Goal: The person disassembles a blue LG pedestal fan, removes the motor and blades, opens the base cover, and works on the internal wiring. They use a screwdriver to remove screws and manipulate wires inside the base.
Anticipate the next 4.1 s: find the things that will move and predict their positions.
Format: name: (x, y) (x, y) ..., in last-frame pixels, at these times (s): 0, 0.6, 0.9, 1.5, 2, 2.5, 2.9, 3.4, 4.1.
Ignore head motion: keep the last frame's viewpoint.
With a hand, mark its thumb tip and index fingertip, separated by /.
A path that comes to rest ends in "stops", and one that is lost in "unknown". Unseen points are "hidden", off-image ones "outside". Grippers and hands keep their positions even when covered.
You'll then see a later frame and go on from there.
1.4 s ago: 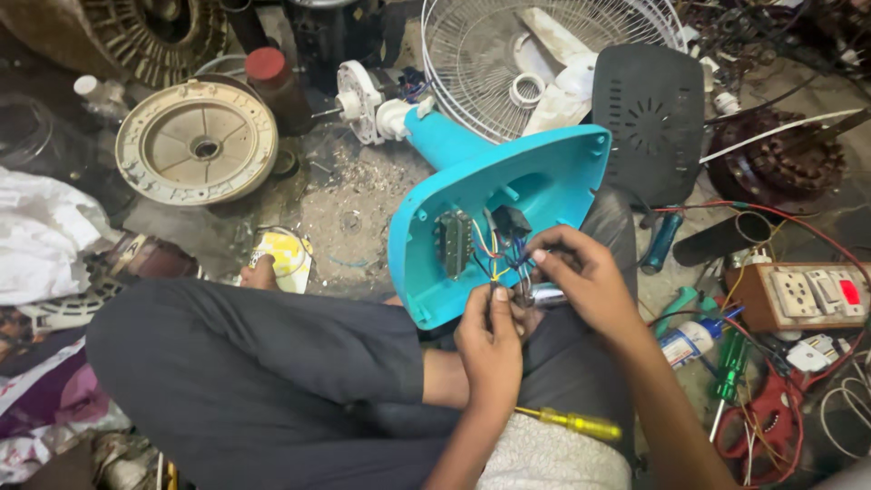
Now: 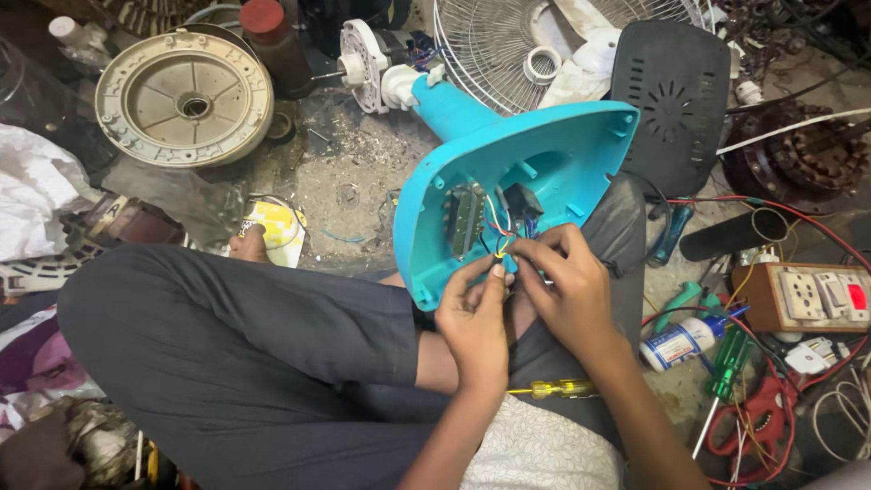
left hand: (500, 272)/(496, 258) (503, 270)/(500, 258) (502, 269)/(498, 256) (507, 272)/(505, 258) (508, 279)/(498, 269) (506, 280)/(505, 267) (496, 276)/(499, 266) (500, 279)/(500, 268) (503, 273)/(507, 274)
right hand: (520, 262)/(517, 241) (522, 254)/(522, 238) (520, 253)/(519, 237) (514, 258)/(506, 239) (517, 270)/(513, 250) (521, 236)/(518, 221) (521, 319)/(517, 306) (519, 277)/(515, 260) (520, 267)/(517, 266)

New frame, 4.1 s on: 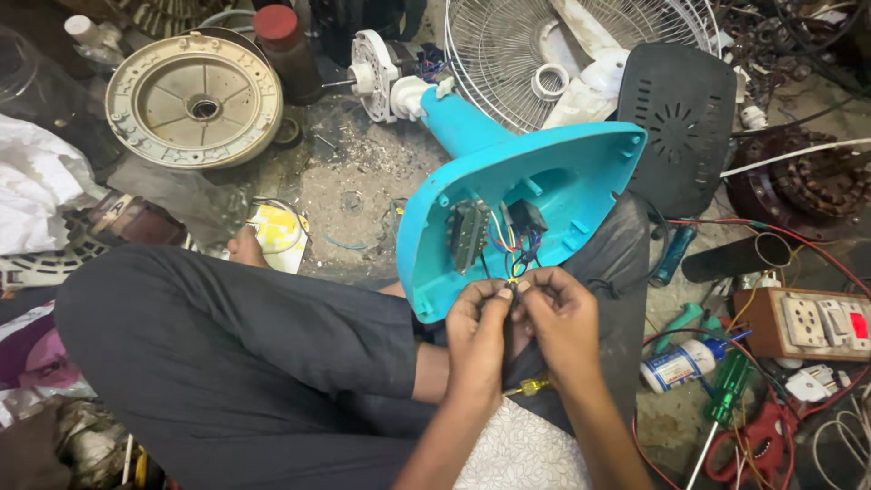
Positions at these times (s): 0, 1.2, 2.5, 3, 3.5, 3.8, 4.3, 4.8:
blue fan base housing: (514, 204) (520, 204) (525, 172) (521, 147) (518, 179) (523, 178) (523, 168) (511, 169)
bunch of coloured fan wires: (514, 265) (525, 258) (561, 210) (561, 192) (555, 211) (550, 212) (540, 203) (533, 202)
left hand: (506, 291)/(510, 292) (519, 280)/(515, 275) (544, 221)/(546, 203) (539, 215)/(547, 184) (553, 222)/(551, 207) (551, 227)/(549, 215) (559, 230)/(547, 216) (546, 225)/(536, 216)
right hand: (523, 285)/(519, 285) (531, 294)/(534, 279) (589, 209)/(582, 201) (580, 206)/(579, 186) (565, 229)/(566, 208) (563, 228)/(563, 205) (577, 234)/(565, 209) (590, 239)/(559, 215)

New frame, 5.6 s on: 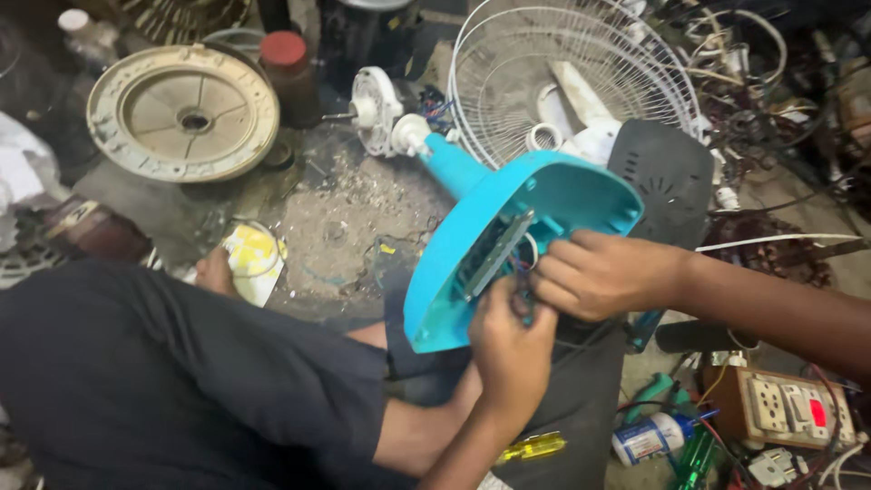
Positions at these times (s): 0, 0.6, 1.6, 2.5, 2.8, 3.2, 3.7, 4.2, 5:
blue fan base housing: (514, 237) (502, 237) (512, 239) (513, 232) (506, 244) (512, 237) (512, 250) (513, 266) (514, 260)
bunch of coloured fan wires: (524, 276) (521, 282) (518, 285) (528, 288) (516, 290) (520, 293) (514, 320) (507, 318) (498, 321)
silver capacitor with white leads: hidden hidden hidden hidden hidden hidden (521, 350) (526, 359) (537, 361)
left hand: (540, 303)/(523, 282) (506, 281)/(520, 293) (508, 286)/(522, 304) (509, 288)/(516, 289) (514, 298)/(523, 310) (515, 320)/(525, 335) (497, 329)/(499, 324) (485, 354)/(496, 333) (473, 350)/(464, 322)
right hand: (563, 290)/(549, 273) (543, 289)/(539, 275) (532, 305)/(538, 287) (544, 313)/(555, 302) (527, 300)/(534, 285) (525, 328)/(541, 311) (541, 361)/(559, 342) (530, 336)/(529, 307) (562, 341)/(575, 318)

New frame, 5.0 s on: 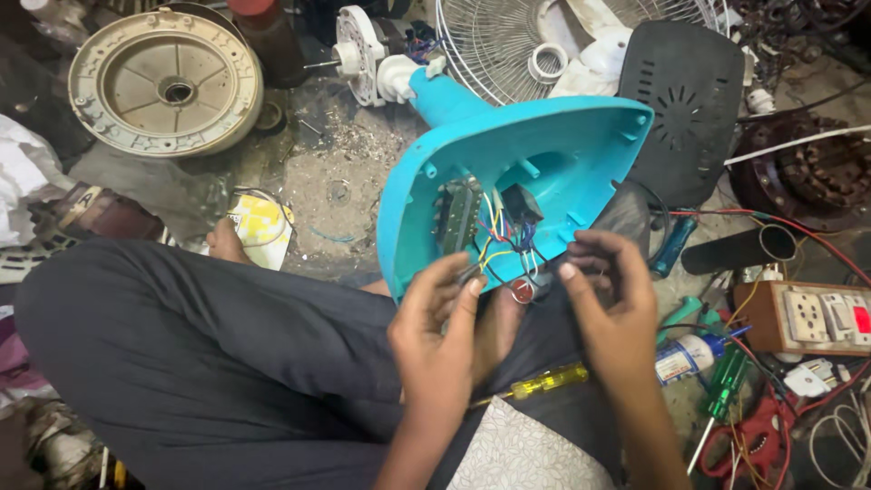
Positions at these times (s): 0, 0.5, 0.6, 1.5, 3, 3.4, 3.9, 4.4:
bunch of coloured fan wires: (495, 253) (492, 257) (493, 259) (502, 260) (505, 268) stops
silver capacitor with white leads: (528, 287) (528, 287) (528, 287) (528, 287) (550, 305) stops
left hand: (471, 286)/(460, 259) (450, 285)/(455, 271) (451, 289)/(456, 274) (452, 283)/(456, 278) (482, 300)/(480, 288) (477, 301)/(468, 290) stops
right hand: (570, 266)/(582, 241) (511, 331)/(506, 314) (501, 328)/(493, 308) (545, 251)/(554, 224) (623, 360)/(623, 344) (613, 354)/(617, 342) (612, 354)/(615, 344) (624, 374)/(614, 353)

